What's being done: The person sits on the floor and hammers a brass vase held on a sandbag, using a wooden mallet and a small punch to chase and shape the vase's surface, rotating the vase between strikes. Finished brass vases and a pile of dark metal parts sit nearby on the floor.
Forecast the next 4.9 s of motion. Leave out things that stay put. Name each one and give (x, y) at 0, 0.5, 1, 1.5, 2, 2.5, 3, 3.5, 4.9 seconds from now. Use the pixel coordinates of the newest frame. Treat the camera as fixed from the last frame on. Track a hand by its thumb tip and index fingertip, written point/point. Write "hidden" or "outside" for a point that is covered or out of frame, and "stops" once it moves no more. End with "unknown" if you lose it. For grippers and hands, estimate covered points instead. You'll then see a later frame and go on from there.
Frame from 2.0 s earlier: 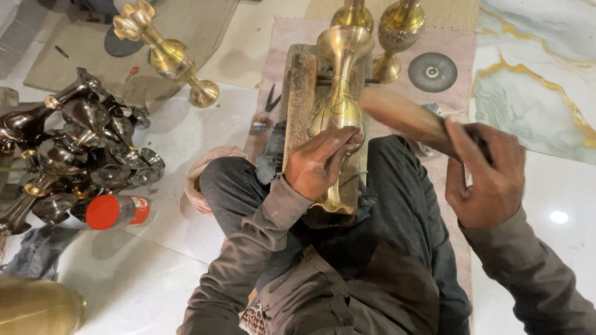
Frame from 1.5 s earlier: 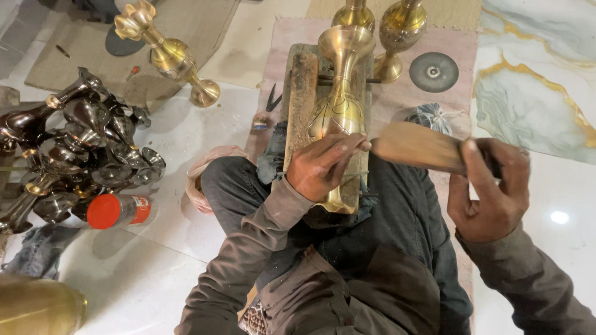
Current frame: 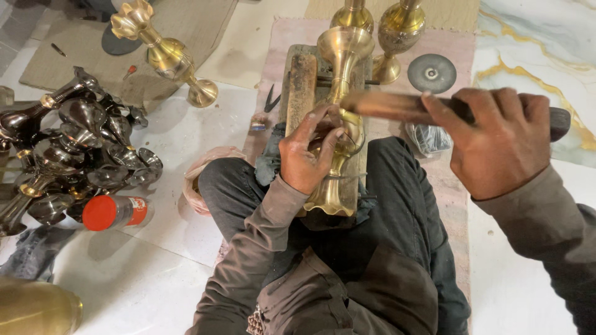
long wooden mallet: (447, 112) (436, 100) (420, 100) (434, 103) (443, 85) (461, 79) (444, 131) (436, 165) (436, 169)
small metal punch: (332, 118) (326, 127) (326, 126) (331, 118) (335, 118) (355, 114) (375, 117) (387, 134) (387, 138)
left hand: (338, 131)/(332, 102) (337, 132)/(330, 115) (337, 135)/(325, 116) (342, 130)/(330, 103) (343, 129)/(336, 110) (351, 126)/(358, 94) (360, 125)/(387, 97) (365, 140)/(400, 124) (369, 139)/(406, 127)
right hand: (466, 124)/(429, 97) (456, 119)/(408, 89) (458, 116)/(412, 91) (457, 117)/(424, 92) (466, 101)/(432, 76) (488, 116)/(477, 78) (472, 169)/(479, 126) (441, 197)/(458, 167) (431, 202)/(450, 171)

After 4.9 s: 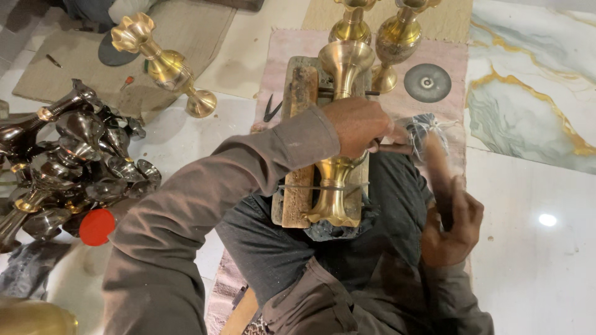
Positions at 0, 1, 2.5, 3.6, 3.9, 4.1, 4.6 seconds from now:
long wooden mallet: (440, 179) (421, 142) (406, 101) (357, 239) (339, 242) (332, 242) (438, 163)
small metal punch: (391, 149) (336, 129) (335, 133) (304, 158) (295, 156) (295, 154) (314, 121)
left hand: (373, 150)/(410, 138) (342, 135)/(336, 103) (340, 144)/(329, 121) (314, 159)/(302, 147) (306, 155)/(294, 149) (305, 158)/(291, 147) (318, 126)/(311, 90)
right hand: (435, 211)/(454, 181) (449, 171)/(432, 138) (449, 110)/(407, 88) (361, 231)/(361, 214) (363, 229)/(356, 210) (365, 228)/(354, 208) (413, 201)/(432, 168)

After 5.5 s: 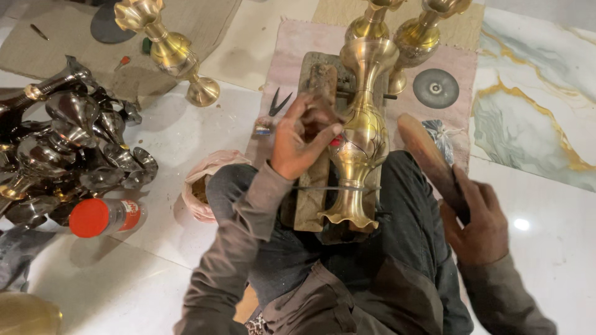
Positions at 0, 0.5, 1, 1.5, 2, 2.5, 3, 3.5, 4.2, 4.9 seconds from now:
long wooden mallet: (436, 168) (430, 173) (425, 192) (468, 205) (453, 179) (437, 179) (424, 172) (451, 124) (406, 93) (418, 87)
small metal punch: (332, 121) (373, 137) (384, 155) (383, 160) (380, 146) (373, 150) (339, 127) (329, 135) (327, 139) (332, 136)
left hand: (336, 128)/(329, 102) (367, 146)/(386, 125) (370, 156)/(401, 147) (367, 158)/(398, 151) (369, 154)/(392, 135) (359, 152)/(390, 140) (343, 133)/(340, 111) (340, 141)/(323, 123) (342, 144)/(328, 128) (346, 141)/(333, 125)
right hand: (445, 204)/(456, 166) (439, 205)/(444, 169) (436, 223)/(443, 189) (451, 215)/(465, 199) (459, 211)/(478, 177) (456, 212)/(467, 183) (443, 202)/(452, 170) (470, 144)/(443, 114) (403, 115)/(359, 89) (423, 109)/(389, 72)

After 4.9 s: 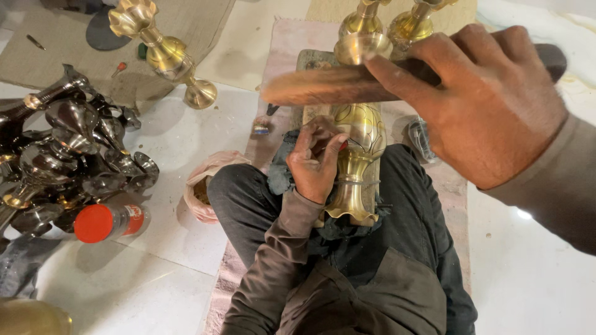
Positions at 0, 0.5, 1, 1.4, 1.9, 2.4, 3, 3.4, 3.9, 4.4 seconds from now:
long wooden mallet: (410, 80) (416, 83) (434, 76) (444, 81) (437, 92) (441, 102) (431, 118) (434, 125) stops
small metal punch: (329, 132) (332, 131) (330, 132) (333, 132) (335, 132) (338, 135) (344, 141) hidden hidden hidden
left hand: (343, 137)/(330, 121) (342, 135)/(329, 118) (343, 136)/(327, 121) (344, 138)/(332, 123) (347, 140)/(336, 126) (349, 142)/(338, 126) (351, 146)/(343, 131) (353, 149)/(348, 135) (351, 150)/(348, 138) (353, 152)/(348, 141)
right hand: (416, 102)/(381, 66) (429, 110)/(387, 72) (420, 101)/(378, 72) (424, 108)/(383, 77) (430, 120)/(393, 86) (437, 124)/(408, 88) (442, 138)/(414, 102) (456, 135)/(417, 109) (458, 140)/(418, 111) (452, 143)/(421, 114)

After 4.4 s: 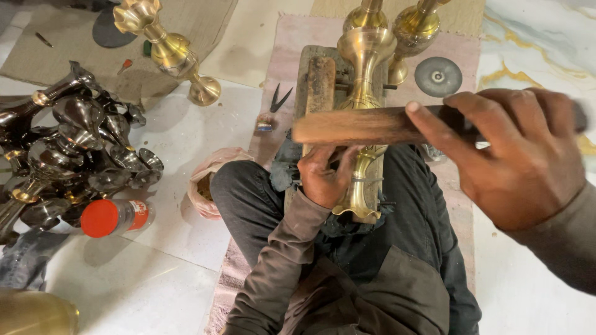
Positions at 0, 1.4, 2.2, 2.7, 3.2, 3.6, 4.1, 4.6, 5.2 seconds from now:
long wooden mallet: (438, 124) (419, 165) (374, 199) (389, 204) (376, 218) (383, 204) (378, 224) (444, 174) (432, 141)
small metal punch: hidden (305, 148) (327, 163) (343, 177) (329, 174) (329, 177) (335, 175) (351, 89) (387, 78)
brass vase with leaf pattern: (362, 128) (362, 128) (360, 126) (359, 138) stops
left hand: (355, 149)/(350, 137) (312, 152)/(304, 148) (330, 163)/(323, 158) (348, 183)/(342, 173) (332, 179)/(330, 164) (337, 181)/(331, 169) (341, 180)/(337, 168) (352, 98)/(353, 84) (379, 92)/(392, 72)
right hand: (455, 139)/(423, 110) (425, 194)/(431, 166) (370, 221)/(385, 208) (373, 233)/(372, 217) (371, 237)/(379, 219) (370, 227)/(372, 216) (374, 234)/(377, 215) (432, 188)/(433, 177) (451, 166)/(439, 126)

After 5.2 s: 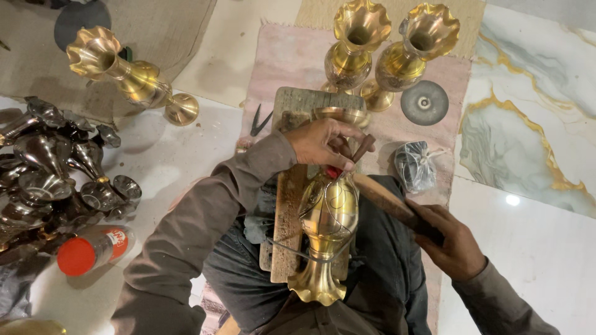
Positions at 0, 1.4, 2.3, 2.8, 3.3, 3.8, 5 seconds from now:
long wooden mallet: (402, 211) (422, 162) (421, 164) (421, 166) (433, 112) (390, 96) (388, 91)
small metal punch: (360, 152) (358, 152) (342, 136) (312, 162) (310, 162) (311, 166) (316, 163)
left hand: (351, 169)/(367, 142) (348, 170)/(359, 135) (342, 149)/(344, 120) (324, 169)/(306, 146) (322, 171)/(301, 149) (322, 174)/(302, 155) (327, 170)/(309, 150)
right hand: (418, 239)/(411, 198) (427, 183)/(428, 154) (437, 187)/(427, 160) (443, 177)/(409, 155) (443, 123)/(401, 105) (417, 115)/(349, 98) (408, 106)/(355, 76)

